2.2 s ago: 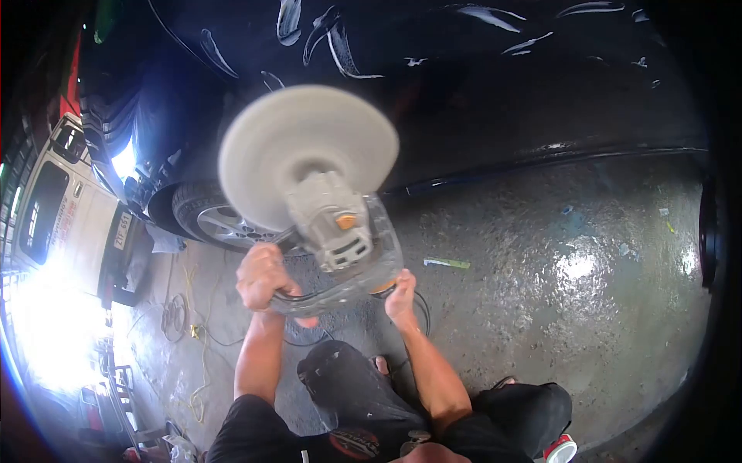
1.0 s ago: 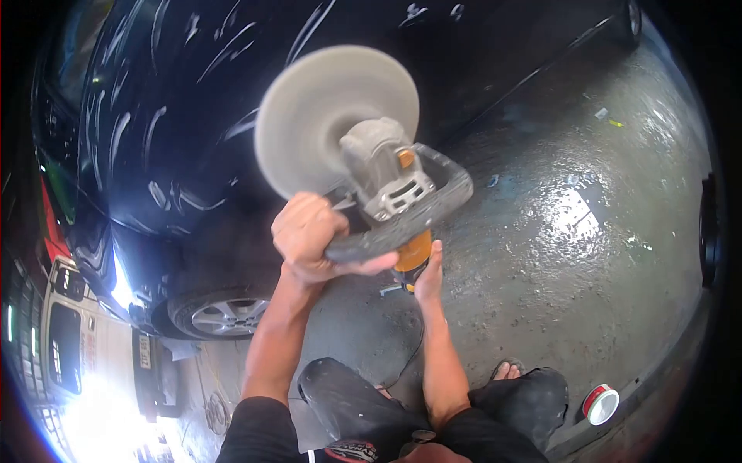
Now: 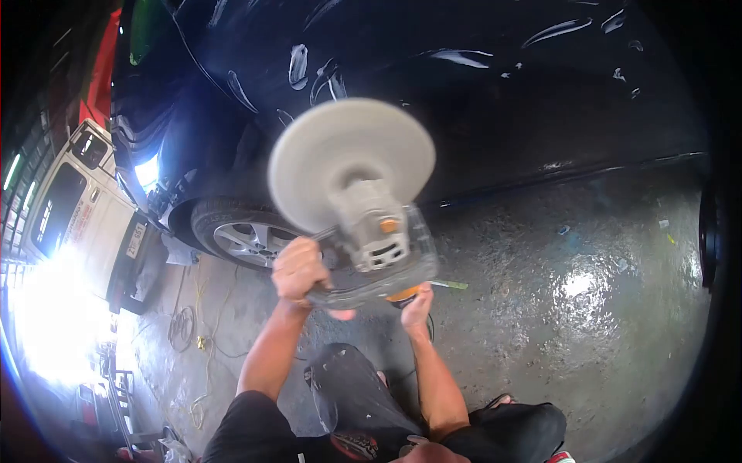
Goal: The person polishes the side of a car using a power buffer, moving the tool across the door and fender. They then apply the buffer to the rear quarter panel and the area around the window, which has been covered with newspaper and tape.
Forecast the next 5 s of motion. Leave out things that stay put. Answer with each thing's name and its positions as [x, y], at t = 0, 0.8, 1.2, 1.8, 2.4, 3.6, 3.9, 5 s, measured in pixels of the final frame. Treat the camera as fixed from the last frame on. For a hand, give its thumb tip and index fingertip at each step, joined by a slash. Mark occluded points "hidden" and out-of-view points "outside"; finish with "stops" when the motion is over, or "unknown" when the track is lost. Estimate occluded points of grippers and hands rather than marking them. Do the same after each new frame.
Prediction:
orange power buffer with white pad: [366, 220] [311, 239] [299, 242] [424, 206] [605, 179] [353, 249] [463, 233] [400, 247]
left hand: [357, 311]/[321, 278] [286, 321]/[269, 290] [276, 325]/[262, 294] [429, 308]/[384, 263] [634, 245]/[618, 208] [367, 319]/[331, 297] [481, 297]/[459, 280] [396, 306]/[364, 290]
right hand: [424, 282]/[405, 288] [380, 295]/[372, 304] [372, 290]/[369, 301] [451, 280]/[423, 279] [567, 259]/[534, 245] [373, 304]/[352, 298] [449, 295]/[422, 284] [404, 306]/[384, 297]

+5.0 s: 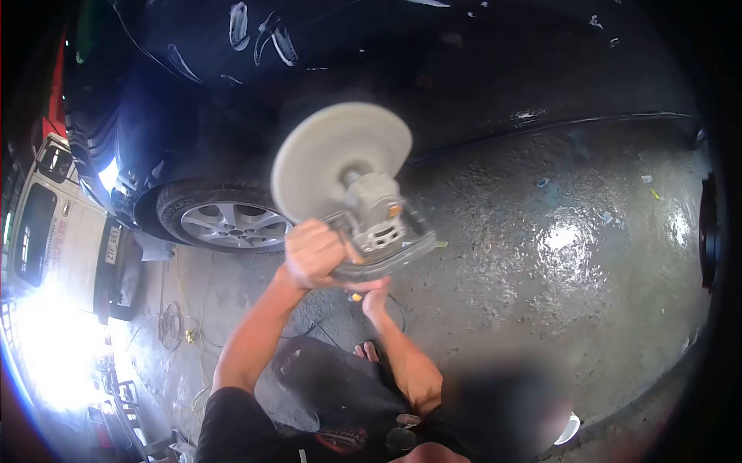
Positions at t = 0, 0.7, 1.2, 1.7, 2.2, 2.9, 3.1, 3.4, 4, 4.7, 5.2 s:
orange power buffer with white pad: [371, 208] [222, 207] [302, 237] [277, 230] [257, 223] [295, 235] [242, 215] [312, 217] [561, 122] [459, 152] [301, 212]
left hand: [370, 271]/[333, 257] [202, 277]/[182, 271] [315, 288]/[277, 278] [292, 296]/[252, 278] [235, 281]/[219, 276] [276, 280]/[257, 277] [247, 302]/[207, 272] [327, 288]/[283, 265] [598, 189]/[571, 149] [481, 240]/[426, 204] [326, 297]/[282, 274]
right hand: [383, 270]/[361, 263] [295, 263]/[273, 270] [336, 289]/[311, 289] [315, 281]/[292, 277] [300, 280]/[282, 277] [329, 289]/[310, 287] [307, 273]/[288, 282] [344, 273]/[318, 264] [539, 219]/[505, 206] [472, 236]/[438, 228] [370, 258]/[358, 270]

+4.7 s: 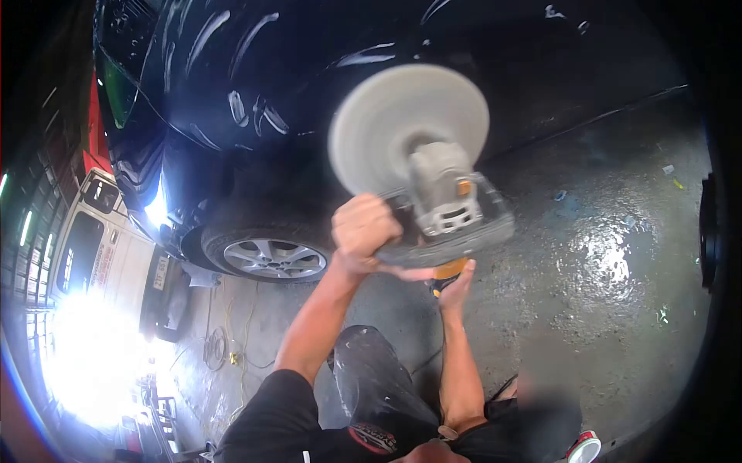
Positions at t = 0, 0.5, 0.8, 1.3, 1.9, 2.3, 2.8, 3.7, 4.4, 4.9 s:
orange power buffer with white pad: [441, 185] [315, 248] [414, 222] [577, 159] [340, 240] [323, 240] [563, 127] [283, 249] [279, 248] [413, 197]
left hand: [438, 267]/[386, 240] [325, 316]/[294, 298] [432, 286]/[392, 274] [610, 215]/[584, 184] [346, 309]/[307, 292] [326, 317]/[289, 294] [597, 188]/[558, 151] [269, 318]/[256, 296] [270, 321]/[254, 300] [422, 280]/[371, 254]
right hand: [473, 260]/[442, 255] [383, 285]/[375, 296] [439, 281]/[411, 278] [554, 242]/[516, 234] [388, 288]/[365, 291] [383, 286]/[367, 298] [563, 235]/[523, 227] [362, 279]/[363, 290] [357, 280]/[357, 292] [445, 261]/[420, 266]

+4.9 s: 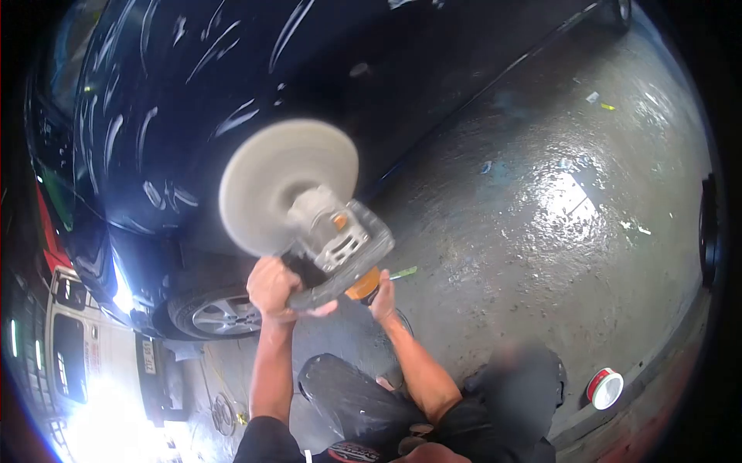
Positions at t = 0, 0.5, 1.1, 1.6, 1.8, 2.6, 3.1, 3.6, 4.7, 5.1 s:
orange power buffer with white pad: [325, 225] [466, 127] [316, 274] [331, 261] [392, 191] [287, 224] [254, 237] [421, 54] [197, 285] [260, 164]
left hand: [338, 299]/[289, 289] [518, 171]/[470, 152] [315, 325]/[283, 325] [342, 315]/[303, 316] [418, 253]/[372, 243] [273, 315]/[245, 305] [240, 336]/[218, 318] [457, 103]/[383, 95] [179, 361]/[184, 333] [223, 287]/[208, 245]
right hand: [384, 270]/[362, 282] [467, 216]/[424, 222] [353, 318]/[334, 321] [364, 307]/[340, 311] [417, 264]/[380, 266] [380, 258]/[368, 263] [360, 259]/[351, 272] [493, 168]/[446, 174] [275, 312]/[305, 288] [371, 254]/[373, 238]

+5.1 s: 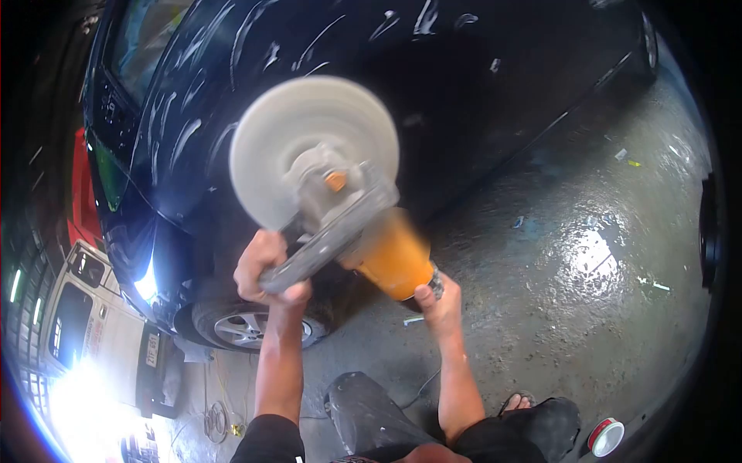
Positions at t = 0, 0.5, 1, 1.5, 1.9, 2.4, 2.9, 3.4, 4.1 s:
orange power buffer with white pad: [336, 197] [471, 92] [259, 256] [249, 284] [355, 147] [452, 97] [266, 237] [245, 288] [372, 143]
left hand: [300, 298]/[278, 259] [509, 115]/[440, 104] [232, 346]/[229, 312] [221, 360]/[224, 332] [320, 239]/[290, 207] [485, 133]/[409, 127] [229, 334]/[225, 297] [215, 362]/[220, 332] [335, 227]/[301, 198]
right hand: [420, 289]/[417, 277] [521, 216]/[483, 227] [344, 314]/[369, 295] [330, 326]/[357, 309] [449, 259]/[434, 256] [517, 222]/[480, 233] [351, 303]/[370, 287] [322, 326]/[350, 310] [455, 255]/[438, 255]

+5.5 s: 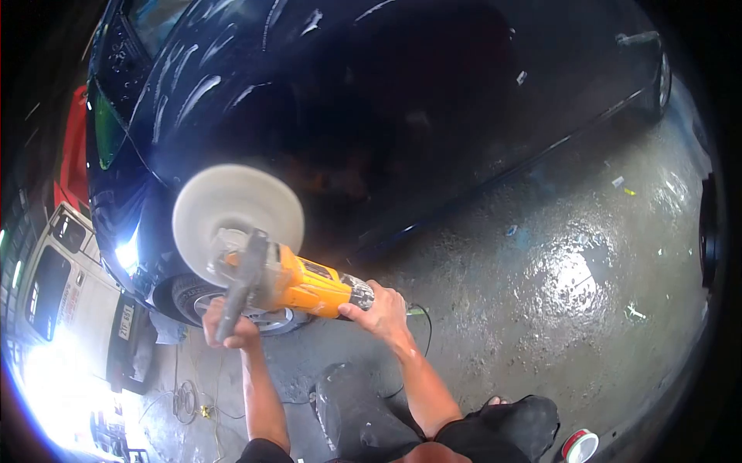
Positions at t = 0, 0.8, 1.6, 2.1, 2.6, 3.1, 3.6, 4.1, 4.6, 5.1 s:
orange power buffer with white pad: [261, 269] [525, 133] [537, 152] [522, 114] [450, 169] [261, 278] [449, 157] [403, 175] [214, 270] [242, 296]
left hand: [223, 338]/[224, 314] [567, 170]/[521, 147] [584, 183]/[552, 160] [567, 151]/[520, 125] [468, 239]/[416, 219] [239, 356]/[230, 324] [468, 222]/[405, 189] [402, 266]/[344, 227] [168, 347]/[187, 321] [202, 347]/[216, 333]
right hand: [337, 308]/[364, 296] [535, 237]/[499, 240] [535, 253]/[498, 254] [541, 227]/[499, 228] [481, 272]/[456, 268] [327, 317]/[347, 304] [475, 262]/[450, 268] [460, 270]/[437, 261] [288, 313]/[323, 299] [310, 334]/[339, 320]

